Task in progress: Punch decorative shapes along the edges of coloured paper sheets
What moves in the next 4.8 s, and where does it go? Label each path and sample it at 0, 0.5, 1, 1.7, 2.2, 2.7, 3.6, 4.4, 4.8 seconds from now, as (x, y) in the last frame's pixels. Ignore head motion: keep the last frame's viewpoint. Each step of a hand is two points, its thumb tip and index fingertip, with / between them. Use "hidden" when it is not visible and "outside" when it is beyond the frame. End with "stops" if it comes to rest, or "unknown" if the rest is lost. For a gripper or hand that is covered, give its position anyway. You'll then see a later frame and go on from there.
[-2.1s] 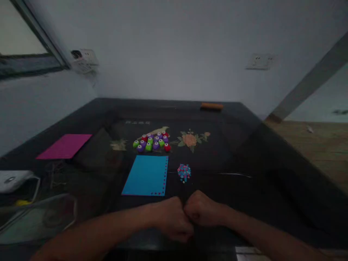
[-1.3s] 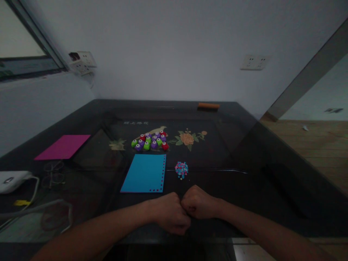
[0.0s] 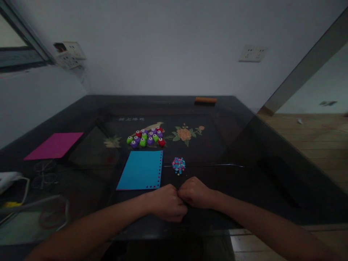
blue paper sheet: (142, 169) (142, 169) (142, 169) (142, 169) (142, 169) (142, 171) (150, 150) (157, 149) (156, 149)
left hand: (180, 214)/(175, 213) (160, 166)/(158, 170) (142, 155)/(146, 148) (147, 161)/(150, 150) (148, 161)/(150, 150) (147, 161)/(150, 151) (142, 153)/(144, 146) (151, 163)/(150, 164) (150, 165)/(150, 163)
right hand: (183, 196)/(186, 201) (182, 192)/(185, 198) (168, 158)/(163, 151) (154, 164)/(157, 149) (154, 163)/(158, 151) (158, 154)/(160, 153) (168, 135)/(169, 137) (172, 129)/(174, 131) (171, 128)/(173, 130)

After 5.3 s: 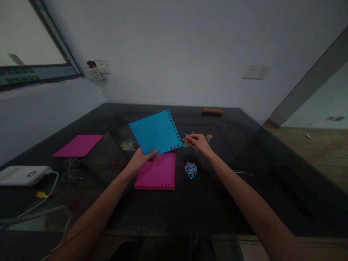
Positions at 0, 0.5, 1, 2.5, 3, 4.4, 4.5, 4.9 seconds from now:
blue paper sheet: (156, 133) (143, 127) (148, 132) (175, 142) (178, 143) (179, 146) stops
left hand: (158, 151)/(156, 155) (152, 145)/(151, 144) (155, 147)/(155, 149) (183, 161)/(182, 167) (186, 163)/(184, 168) (188, 167)/(187, 171) stops
right hand: (186, 136)/(185, 141) (171, 137)/(174, 141) (174, 139)/(178, 139) (196, 163)/(194, 159) (195, 166)/(196, 162) (197, 163)/(198, 160) stops

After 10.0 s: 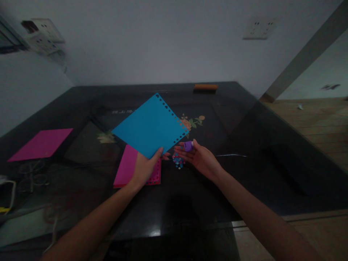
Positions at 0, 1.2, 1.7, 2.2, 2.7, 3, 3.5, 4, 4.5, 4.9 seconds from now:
blue paper sheet: (152, 126) (151, 126) (153, 126) (167, 135) (176, 141) (177, 142) (179, 142) (187, 150) (197, 156) (212, 146)
purple craft punch: (188, 146) (187, 149) (196, 140) (220, 123) (216, 126) (221, 126) stops
left hand: (163, 148)/(165, 152) (162, 148)/(160, 156) (161, 148)/(160, 156) (169, 155)/(168, 165) (175, 160)/(171, 169) (175, 160)/(171, 169) (176, 161)/(172, 168) (179, 168)/(175, 173) (182, 170)/(182, 166) (180, 171)/(180, 173)
right hand: (192, 139)/(182, 145) (191, 144)/(182, 142) (194, 143)/(193, 136) (216, 124)/(217, 121) (214, 127)/(214, 122) (218, 126)/(218, 123) (235, 117)/(233, 117) (212, 148)/(207, 144) (214, 148)/(212, 145) (230, 141)/(227, 138)

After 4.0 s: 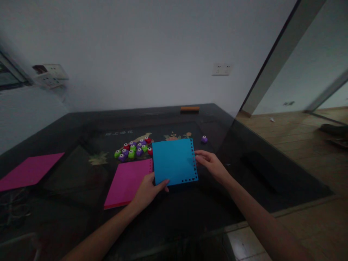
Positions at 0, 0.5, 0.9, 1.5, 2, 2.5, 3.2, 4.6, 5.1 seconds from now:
blue paper sheet: (175, 162) (183, 166) (194, 156) (212, 161) (211, 166) stops
left hand: (168, 179)/(165, 185) (170, 180)/(171, 178) (169, 182)/(170, 184) (199, 198)/(206, 196) (200, 197)/(205, 187) (200, 197)/(206, 187) (200, 197)/(206, 187) (124, 165)/(125, 161) (128, 170)/(127, 162)
right hand: (194, 158)/(191, 155) (197, 158)/(196, 156) (208, 150)/(207, 149) (221, 152)/(222, 153) (217, 156)/(218, 156) (221, 156)/(220, 154) (220, 156)/(220, 153) (198, 149)/(197, 149) (149, 168)/(151, 161)

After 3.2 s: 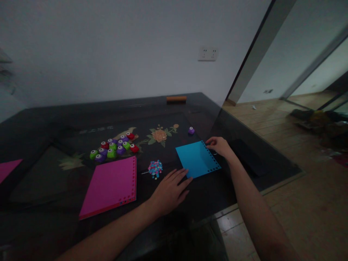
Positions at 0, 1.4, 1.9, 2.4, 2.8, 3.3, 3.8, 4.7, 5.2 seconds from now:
pink paper sheet with punched edges: (111, 186) (111, 186) (111, 186) (111, 186) (110, 182) (103, 181) (107, 173) (147, 148) (148, 148)
left hand: (187, 191)/(193, 180) (102, 167)/(103, 162) (108, 173)/(106, 163) (108, 173)/(103, 164) (102, 170)/(100, 163) (96, 162)/(93, 163) (93, 158)/(95, 156) (141, 161)/(140, 175) (140, 162)/(140, 175)
right hand: (207, 147)/(207, 144) (184, 142)/(183, 142) (132, 168)/(135, 159) (135, 168)/(134, 158) (135, 168)/(136, 163) (130, 165)/(133, 165) (125, 174)/(127, 172) (162, 152)/(160, 153) (162, 156)/(159, 156)

